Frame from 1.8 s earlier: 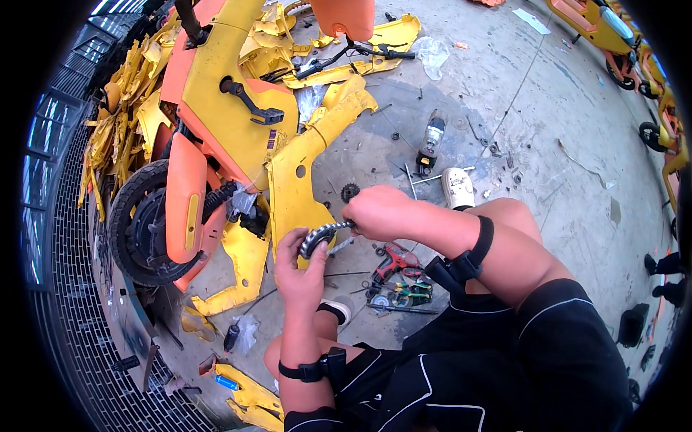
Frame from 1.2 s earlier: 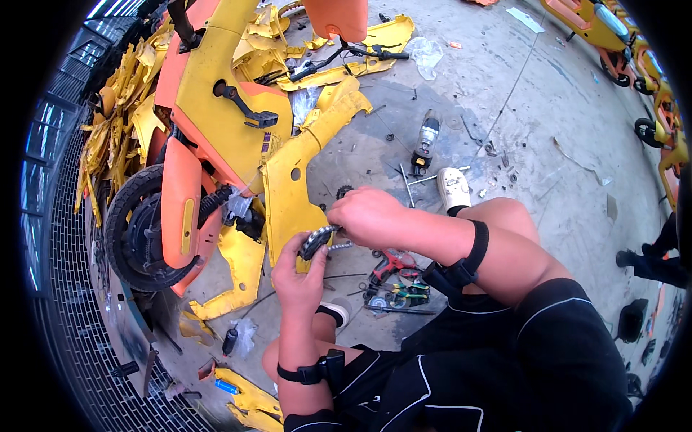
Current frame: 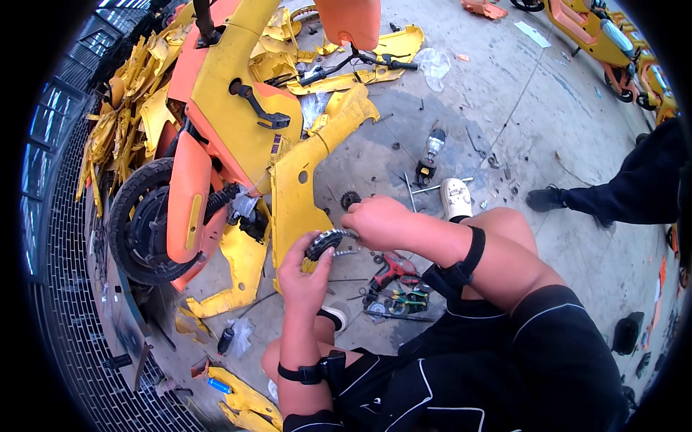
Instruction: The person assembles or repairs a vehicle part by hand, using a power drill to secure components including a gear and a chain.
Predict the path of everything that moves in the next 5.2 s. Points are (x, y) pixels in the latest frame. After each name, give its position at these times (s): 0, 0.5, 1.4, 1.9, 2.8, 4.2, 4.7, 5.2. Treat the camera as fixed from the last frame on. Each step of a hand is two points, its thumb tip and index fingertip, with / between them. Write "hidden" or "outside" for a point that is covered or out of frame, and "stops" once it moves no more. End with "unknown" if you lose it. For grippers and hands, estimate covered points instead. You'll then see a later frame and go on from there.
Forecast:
black sprocket gear: (322, 245) (326, 247) (318, 242) (315, 240) (321, 238) (325, 238) (319, 238) (321, 230)
short metal roller chain: (337, 233) (333, 239) (329, 231) (328, 227) (334, 219) (340, 222) (327, 227) (323, 216)
left hand: (330, 251)/(318, 235) (333, 253)/(319, 237) (326, 249)/(312, 231) (320, 250)/(306, 234) (334, 246)/(320, 230) (331, 246)/(319, 233) (320, 245)/(306, 231) (316, 238)/(299, 230)
right hand: (360, 241)/(354, 228) (354, 240)/(350, 235) (344, 236)/(334, 225) (342, 237)/(336, 224) (337, 233)/(329, 219) (350, 231)/(343, 218) (341, 246)/(337, 228) (330, 251)/(324, 216)

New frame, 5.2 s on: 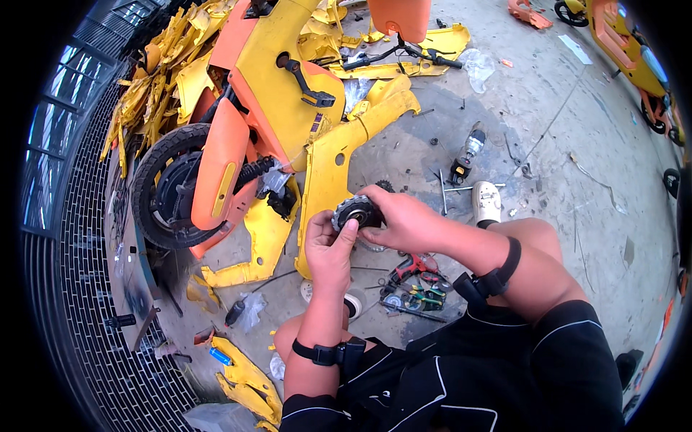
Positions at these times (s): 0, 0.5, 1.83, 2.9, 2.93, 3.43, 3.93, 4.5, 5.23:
black sprocket gear: (357, 214) (352, 219) (371, 237) (357, 235) (357, 234) (360, 232) (366, 230) hidden hidden
short metal roller chain: (361, 200) (363, 203) (379, 229) (367, 227) (366, 226) (367, 225) (388, 240) hidden hidden
left hand: (351, 221)/(334, 210) (348, 225)/(332, 207) (373, 245)/(365, 230) (357, 243)/(346, 229) (357, 243)/(345, 229) (359, 242)/(350, 227) (374, 236)/(363, 217) (387, 228)/(387, 217) (378, 234)/(379, 224)
right hand: (364, 236)/(362, 200) (367, 223)/(363, 209) (387, 246)/(382, 219) (373, 245)/(374, 229) (372, 244)/(373, 227) (370, 243)/(369, 220) (459, 233)/(456, 195) unknown

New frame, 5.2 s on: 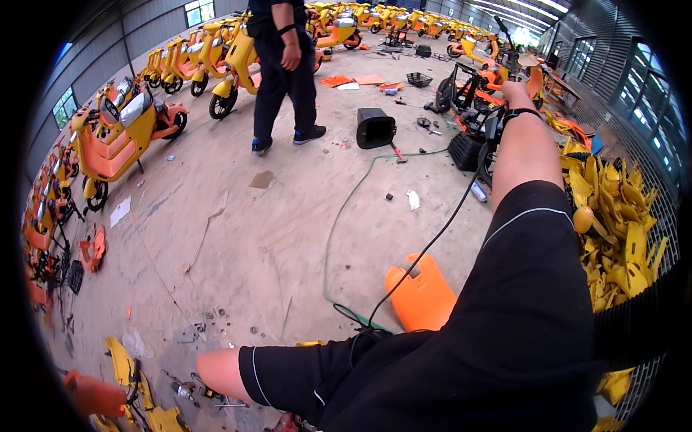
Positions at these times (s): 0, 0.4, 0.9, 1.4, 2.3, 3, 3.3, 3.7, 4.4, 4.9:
right hand: (504, 88)/(507, 90) (409, 134)/(412, 135) outside outside outside outside outside outside outside outside

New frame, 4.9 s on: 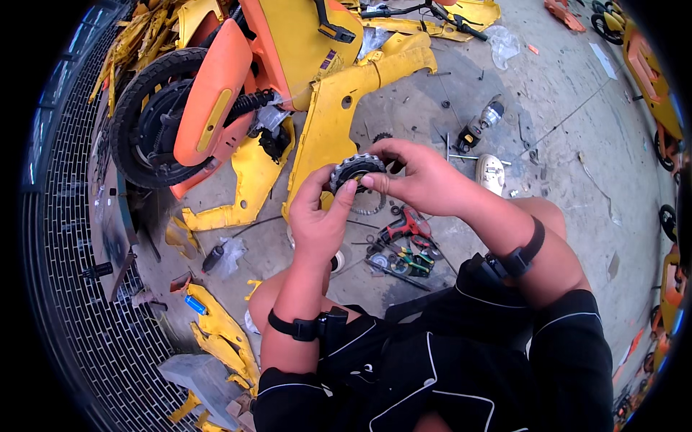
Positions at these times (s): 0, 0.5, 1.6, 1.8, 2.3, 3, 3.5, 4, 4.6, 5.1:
black sprocket gear: (357, 175) (363, 169) (344, 170) (350, 170) (345, 168) (357, 181) (359, 208) (338, 215) (296, 224) (305, 203)
short metal roller chain: (364, 159) (383, 190) (383, 186) (372, 156) (371, 175) (345, 174) (369, 205) (335, 207) (294, 219) (301, 199)
left hand: (353, 184)/(339, 168) (360, 179)/(349, 160) (349, 172)/(343, 156) (355, 175)/(347, 161) (350, 174)/(345, 155) (369, 192)/(361, 179) (364, 220)/(357, 208) (335, 227)/(325, 216) (296, 234)/(289, 224) (304, 214)/(296, 208)
right hand: (367, 182)/(368, 161) (370, 170)/(372, 158) (380, 174)/(382, 169) (380, 169)/(381, 158) (378, 199)/(380, 185) (379, 181)/(368, 159) (380, 167)/(385, 163) (422, 217)/(431, 215) (395, 220)/(400, 228) (393, 221)/(399, 223)

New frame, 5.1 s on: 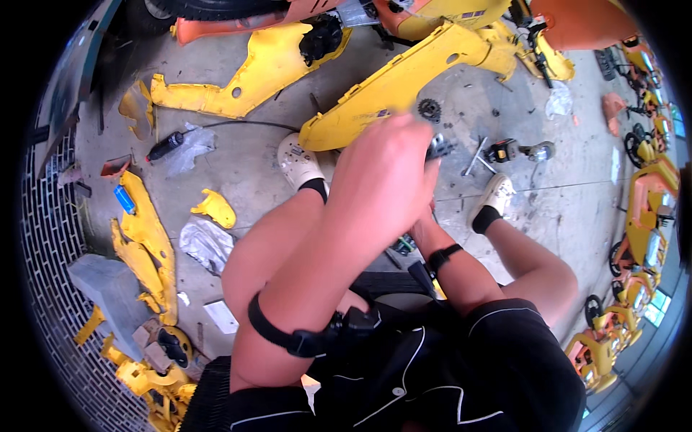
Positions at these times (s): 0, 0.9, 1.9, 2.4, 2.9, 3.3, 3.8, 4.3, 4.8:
black sprocket gear: (439, 149) (495, 136) (436, 51) (444, 52) (453, 59) (459, 59) (466, 62) (456, 62) (446, 53)
short metal roller chain: (437, 141) (470, 165) (427, 105) (423, 111) (434, 112) (442, 110) (447, 118) (441, 121) (431, 117)
red cordless drill: (433, 205) (464, 248) (635, 327) (613, 331) (598, 325) (595, 317) (590, 323) (588, 327) (585, 332)
left hand: (430, 162)/(416, 146) (505, 145)/(487, 132) (431, 56)/(431, 52) (447, 71)/(430, 47) (455, 71)/(440, 47) (458, 69)/(449, 53) (460, 70)/(453, 57) (447, 66)/(441, 58) (439, 65)/(423, 44)
right hand: (406, 189)/(407, 192) (450, 232)/(446, 227) (575, 322)/(581, 260) (548, 322)/(562, 282) (534, 313)/(545, 300) (533, 313)/(543, 297) (528, 320)/(541, 298) (527, 328)/(535, 304) (524, 336)/(533, 304)

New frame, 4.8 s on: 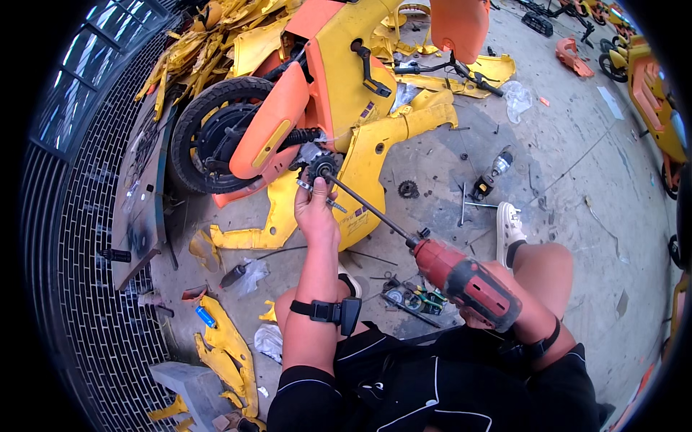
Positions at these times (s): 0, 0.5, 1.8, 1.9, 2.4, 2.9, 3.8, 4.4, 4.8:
red cordless drill: (467, 284) (466, 286) (471, 278) (471, 273) (472, 271) (476, 272) (477, 272) (474, 271) (470, 272)
right hand: (460, 322)/(454, 291) (458, 323)/(452, 289) (461, 314)/(450, 274) (458, 309)/(451, 275) (461, 300)/(454, 249) (466, 302)/(457, 266) (465, 303)/(458, 271) (464, 303)/(457, 271) (460, 299)/(457, 245)

